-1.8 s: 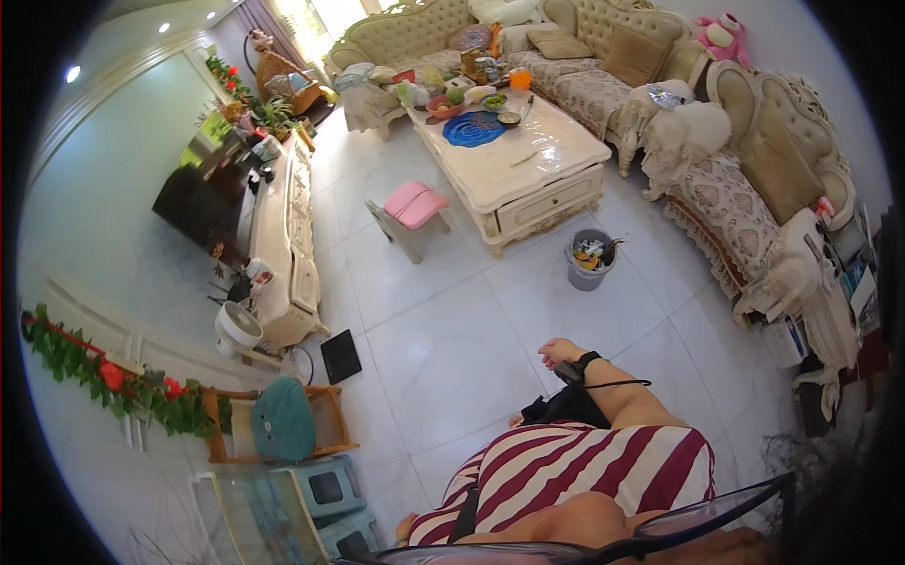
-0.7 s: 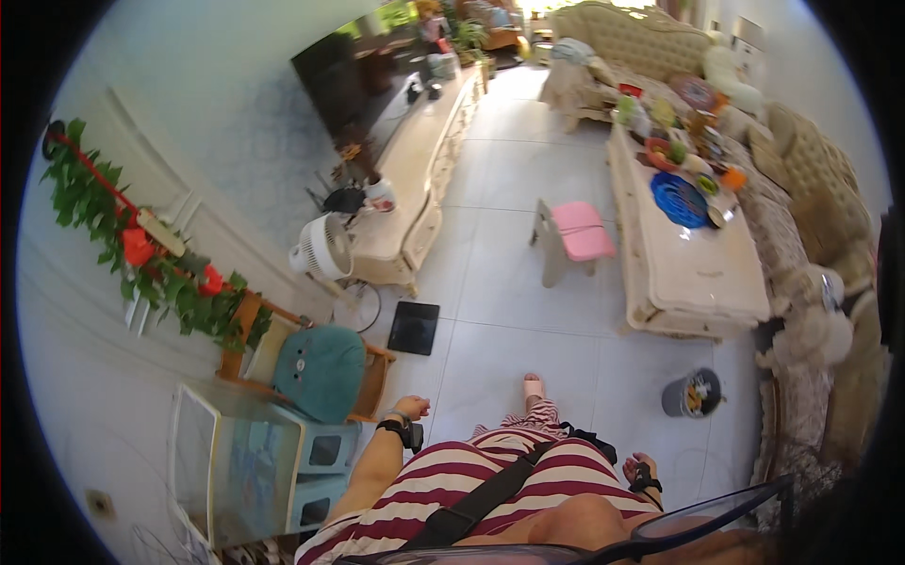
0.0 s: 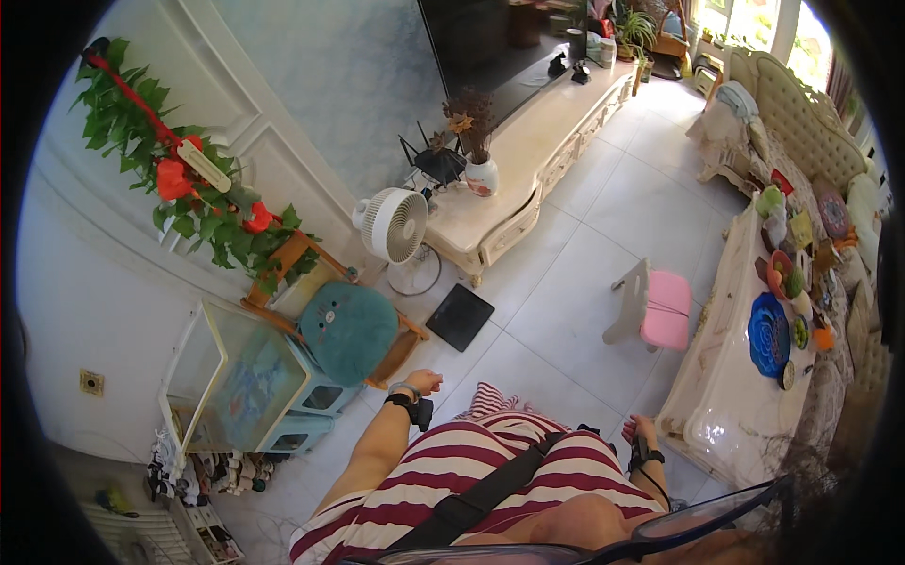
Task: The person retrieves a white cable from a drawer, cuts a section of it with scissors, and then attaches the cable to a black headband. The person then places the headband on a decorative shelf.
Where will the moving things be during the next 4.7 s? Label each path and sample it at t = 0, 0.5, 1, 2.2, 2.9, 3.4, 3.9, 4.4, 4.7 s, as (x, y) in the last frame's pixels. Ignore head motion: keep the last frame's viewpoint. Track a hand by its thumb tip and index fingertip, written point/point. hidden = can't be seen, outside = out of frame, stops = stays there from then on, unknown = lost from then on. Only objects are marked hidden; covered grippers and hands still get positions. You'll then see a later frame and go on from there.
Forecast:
left hand: (442, 380)/(439, 384) (470, 300)/(470, 305) (488, 270)/(486, 277) (599, 299)/(599, 300) (663, 405)/(657, 404) (668, 480)/(666, 479) (670, 512)/(675, 503) (674, 556)/(674, 548) outside
right hand: (633, 418)/(629, 419) (621, 416)/(617, 418) (604, 371)/(598, 374) (512, 435)/(506, 434) (503, 500)/(501, 493) (469, 511)/(471, 505) (478, 524)/(474, 523) outside outside/(481, 564)

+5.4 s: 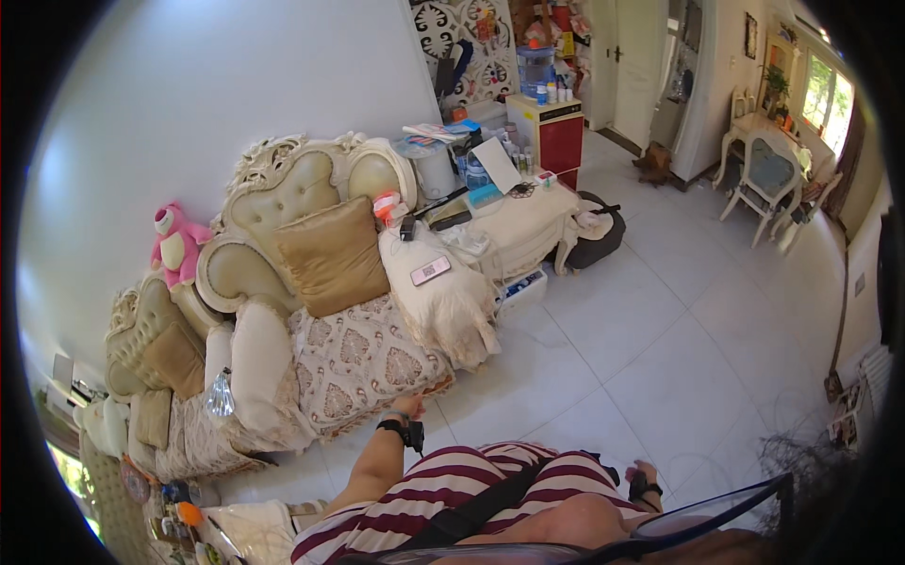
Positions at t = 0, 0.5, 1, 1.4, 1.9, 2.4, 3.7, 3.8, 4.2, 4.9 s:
left hand: (421, 397)/(422, 408) (442, 362)/(442, 368) (450, 328)/(451, 340) (388, 391)/(394, 401) (435, 438)/(440, 446) (447, 450)/(454, 457) (366, 466)/(372, 469) (334, 443)/(334, 445) (310, 462)/(337, 465) (226, 475)/(233, 479)
right hand: (634, 463)/(629, 466) (638, 439)/(638, 439) (626, 418)/(622, 423) (622, 339)/(621, 345) (571, 291)/(574, 294) (572, 296)/(575, 300) (530, 328)/(533, 332) (521, 326)/(524, 329) (464, 356)/(469, 359) (439, 443)/(447, 446)

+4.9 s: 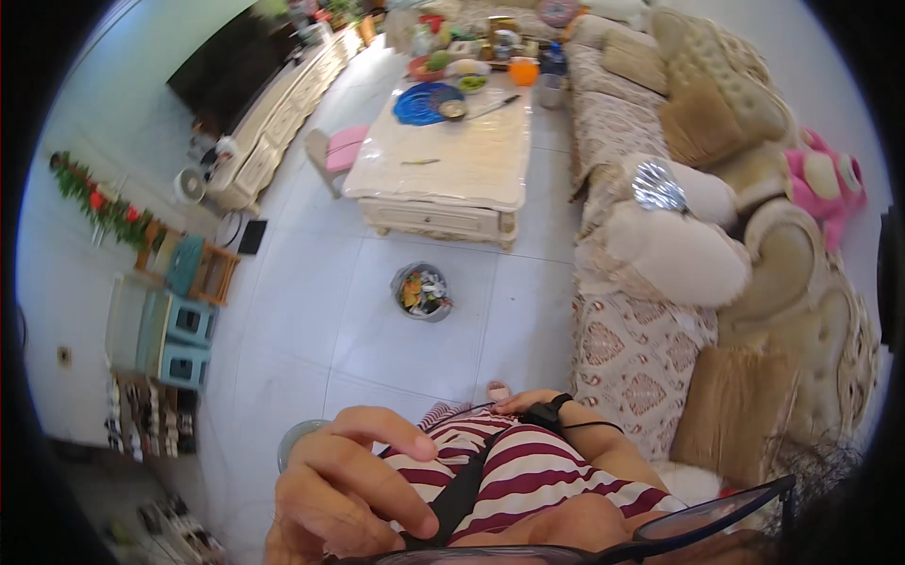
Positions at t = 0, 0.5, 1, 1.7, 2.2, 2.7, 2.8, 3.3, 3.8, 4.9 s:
left hand: (395, 548)/outside (259, 414)/(243, 385) (213, 352)/(214, 347) (167, 401)/(170, 401) (92, 213)/(108, 198) (100, 193)/(109, 212) (99, 197)/(111, 212) (115, 167)/(119, 168) (123, 138)/(139, 136) (264, 185)/(266, 193)
right hand: (499, 413)/(494, 413) (469, 365)/(472, 348) (502, 298)/(506, 291) (363, 204)/(364, 212) (369, 202)/(368, 209) (408, 210)/(410, 215) (397, 211)/(399, 220) (386, 197)/(385, 205) (363, 174)/(365, 178) (343, 192)/(345, 199)

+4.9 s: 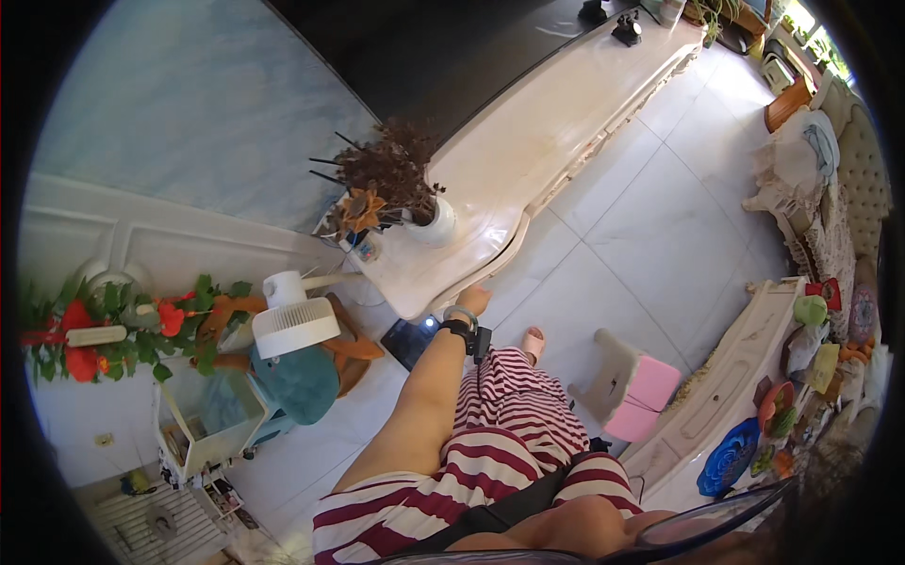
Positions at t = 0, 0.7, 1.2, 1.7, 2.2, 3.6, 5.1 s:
cream cabinet drawer: (488, 271) (503, 256) (506, 280) (523, 292) (527, 289) (527, 289) hidden
white cable: hidden hidden hidden hidden (487, 321) (646, 375) (620, 525)
left hand: (491, 294)/(485, 296) (498, 291)/(481, 284) (517, 310)/(496, 299) (513, 330)/(503, 328) (484, 319)/(479, 324) (641, 383)/(658, 382) (724, 375)/(710, 369)
right hand: (600, 432)/(595, 435) (571, 455)/(566, 458) (564, 463)/(559, 466) (564, 469)/(560, 471) (568, 474)/(563, 477) (650, 370)/(662, 351) outside

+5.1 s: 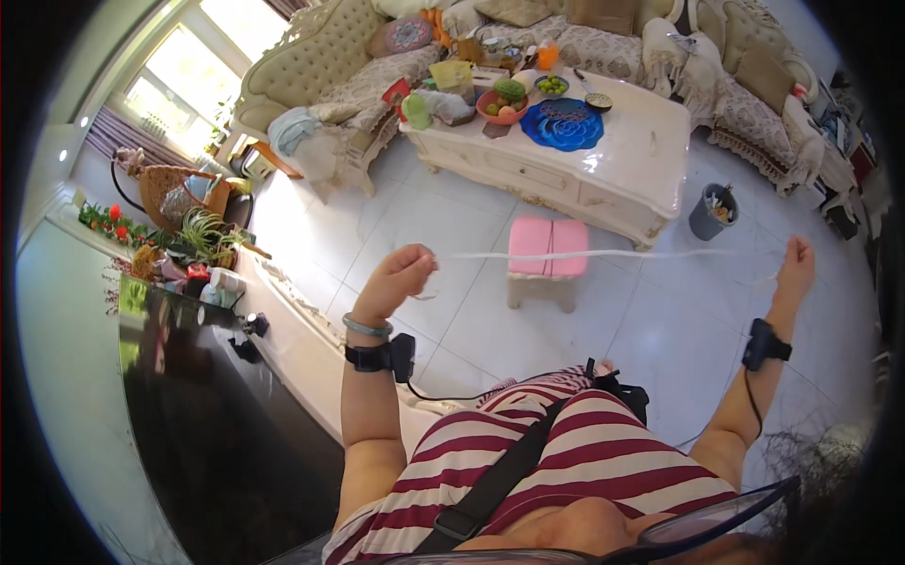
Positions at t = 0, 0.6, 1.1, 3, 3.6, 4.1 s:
white cable: (608, 254) (724, 224) (778, 206) (855, 204) (855, 182) (851, 171)
left hand: (432, 259)/(435, 271) (675, 207)/(671, 212) (775, 200)/(776, 206) (852, 200)/(854, 197) (852, 181)/(854, 178) (850, 170)/(850, 167)
right hand: (793, 237)/(791, 239) (763, 239)/(761, 244) (780, 215)/(775, 203) (853, 208)/(857, 201) (856, 188)/(858, 184) (852, 175)/(853, 171)

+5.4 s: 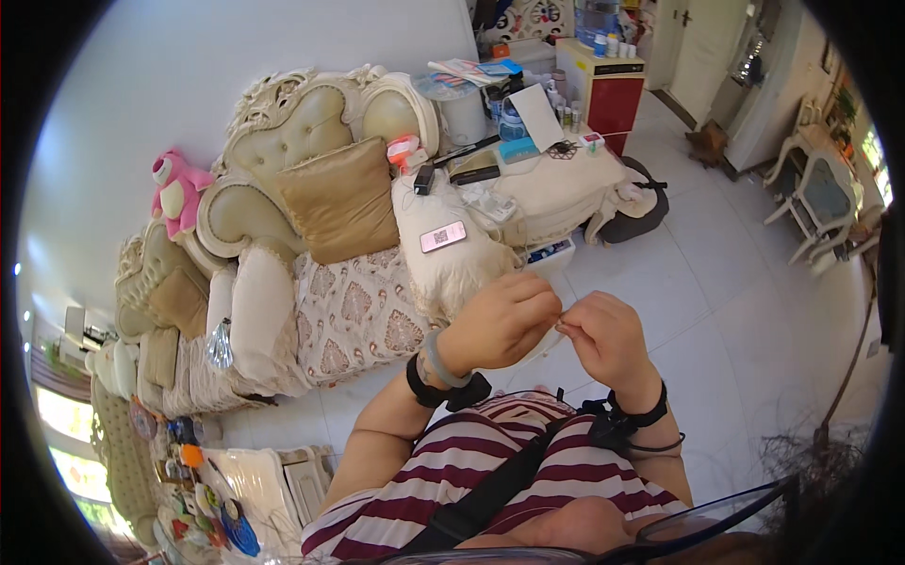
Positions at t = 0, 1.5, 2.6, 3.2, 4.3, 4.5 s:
white cable: (559, 325) (497, 153) (516, 147) (523, 126) (547, 93) (547, 96)
black-handled scissors: hidden hidden (570, 218) (575, 209) (569, 110) (570, 112)
left hand: (551, 322)/(552, 313) (491, 156)/(491, 152) (503, 144)/(499, 145) (513, 120)/(517, 122) (543, 89)/(545, 94) (544, 94)/(545, 97)
right hand: (564, 331)/(571, 324) (555, 199)/(560, 198) (567, 222)/(576, 225) (573, 216)/(573, 219) (589, 124)/(597, 106) (591, 127)/(600, 107)

